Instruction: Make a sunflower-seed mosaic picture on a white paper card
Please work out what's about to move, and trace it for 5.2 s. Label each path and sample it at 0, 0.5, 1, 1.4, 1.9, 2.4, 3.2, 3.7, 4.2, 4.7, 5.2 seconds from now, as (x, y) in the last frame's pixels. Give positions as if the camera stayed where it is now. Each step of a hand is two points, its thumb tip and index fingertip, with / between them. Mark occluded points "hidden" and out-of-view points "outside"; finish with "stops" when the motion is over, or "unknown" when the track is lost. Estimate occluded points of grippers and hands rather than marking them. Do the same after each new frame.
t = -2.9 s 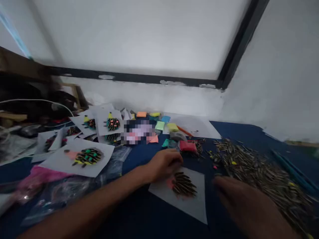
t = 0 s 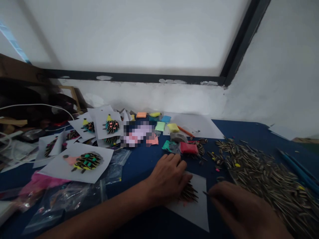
sunflower seed: (206, 193) (195, 197) (205, 192) (216, 197) hidden hidden (196, 194) (195, 194) (197, 190) hidden hidden
left hand: (191, 175)/(184, 173) (192, 176)/(184, 173) (192, 175)/(184, 173) (176, 164)/(178, 161) (175, 168)/(175, 168) (180, 164)/(182, 163) (193, 179)/(193, 176) (194, 181)/(193, 177) (195, 184)/(194, 177) (189, 168)/(191, 165) (177, 156)/(179, 160)
right hand: (211, 198)/(209, 206) (203, 205)/(198, 211) (212, 196)/(207, 201) (223, 196)/(215, 195) (220, 197)/(217, 199) (214, 198)/(215, 210) (205, 202)/(199, 208) (203, 201)/(196, 203) (204, 202)/(196, 205) (208, 192)/(210, 199) (203, 187)/(205, 190)

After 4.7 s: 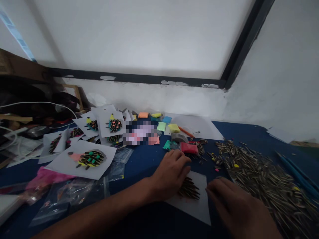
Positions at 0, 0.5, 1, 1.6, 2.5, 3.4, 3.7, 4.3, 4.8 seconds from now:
red clay packet: (190, 149) (190, 149) (190, 149) (190, 149) (186, 147) (191, 142) (197, 144) (195, 144) (181, 145)
left hand: (190, 167)/(192, 164) (178, 155)/(180, 159) (174, 157)/(180, 158) (172, 157)/(180, 159) (172, 156)/(180, 156) (172, 152)/(177, 149) (170, 150)/(175, 150) (172, 157)/(180, 154) (165, 150)/(169, 135)
right hand: (208, 189)/(209, 197) (203, 185)/(205, 188) (213, 189)/(199, 175) (220, 176)/(206, 161) (191, 151)/(188, 148) (195, 145)/(191, 143) (200, 146)/(199, 147) (198, 146)/(195, 146) (187, 147)/(183, 144)

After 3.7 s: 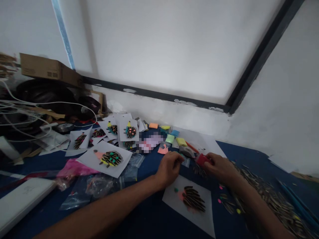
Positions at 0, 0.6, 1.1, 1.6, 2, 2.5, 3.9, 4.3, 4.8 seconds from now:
red clay packet: (202, 160) (201, 159) (189, 158) (195, 160) (196, 160) hidden hidden (193, 164) (193, 164)
clear bag of green clay: (183, 159) (179, 155) (177, 155) (183, 159) (184, 156) (182, 158) (188, 159) (188, 167) (187, 168)
left hand: (179, 161)/(184, 163) (179, 169)/(187, 167) (174, 161)/(179, 148) (179, 167)/(183, 163) (177, 153)/(180, 156) (181, 154)/(181, 157) (190, 159)/(184, 146) (191, 162)/(185, 163) (193, 166)/(188, 166)
right hand: (205, 162)/(204, 163) (203, 161)/(200, 161) (194, 161)/(190, 158) (195, 162)/(195, 162) (194, 161)/(191, 157) (188, 156)/(188, 165) (200, 166)/(196, 169) (199, 167)/(194, 169) (194, 170)/(191, 172)

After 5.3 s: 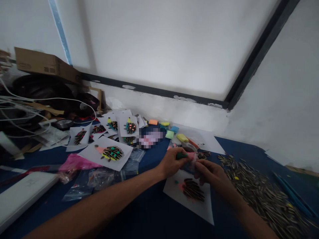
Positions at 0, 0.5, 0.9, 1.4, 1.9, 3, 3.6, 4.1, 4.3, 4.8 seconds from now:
clear bag of green clay: (186, 161) (187, 161) (189, 164) (191, 163) (192, 163) (200, 163) (196, 168) (199, 172) (199, 172) (197, 166)
left hand: (192, 159)/(188, 161) (196, 161)/(189, 162) (196, 159)/(191, 162) (199, 160)/(193, 161) (199, 160)/(195, 162) (201, 164)/(197, 157) (200, 163)/(201, 162) (200, 161)/(200, 169) (199, 164)/(201, 169) (194, 159)/(193, 162)
right hand: (194, 163)/(192, 168) (194, 164)/(192, 169) (195, 164)/(193, 168) (200, 165)/(200, 170) (202, 168)/(200, 170) (203, 168)/(203, 167) (203, 167)/(201, 171) (204, 167)/(204, 176) (204, 167)/(202, 173) (204, 169)/(212, 173)

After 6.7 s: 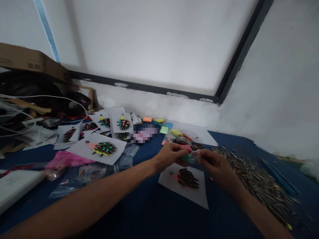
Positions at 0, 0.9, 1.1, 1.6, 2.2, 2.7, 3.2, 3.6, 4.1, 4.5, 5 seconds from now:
clear bag of green clay: (189, 158) (189, 158) (190, 159) (189, 155) (186, 156) (183, 151) (175, 152) (180, 161) (175, 158) (174, 156) (176, 160)
left hand: (193, 152)/(190, 155) (191, 154)/(190, 155) (191, 155)/(188, 155) (196, 153)/(193, 159) (196, 156)/(192, 161) (187, 152)/(186, 153) (186, 142)/(189, 152) (201, 157)/(201, 158) (192, 151)/(191, 154) (191, 146)/(186, 155) (193, 150)/(189, 158)
right hand: (195, 157)/(194, 159) (195, 157)/(190, 153) (193, 159)/(190, 156) (195, 157)/(192, 159) (194, 158)/(190, 159) (198, 158)/(194, 158) (201, 154)/(197, 156) (193, 154)/(191, 149) (199, 153)/(197, 155) (196, 154)/(195, 164) (207, 160)/(201, 161)

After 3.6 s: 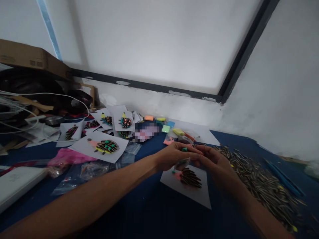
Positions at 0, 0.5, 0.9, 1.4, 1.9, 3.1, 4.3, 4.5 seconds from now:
clear bag of green clay: (182, 160) (178, 157) (177, 155) (178, 159) (178, 158) (180, 160) (172, 152) (172, 149)
left hand: (204, 156)/(205, 157) (195, 150)/(194, 154) (194, 145)/(189, 155) (196, 149)/(192, 157) (196, 151)/(190, 156) (205, 160)/(199, 165) (188, 143)/(185, 147) (185, 140)/(184, 148)
right hand: (196, 153)/(194, 148) (203, 152)/(200, 154) (199, 154)/(198, 163) (210, 160)/(205, 161) (208, 155)/(207, 158) (199, 162)/(195, 162) (201, 160)/(200, 165) (199, 160)/(200, 169)

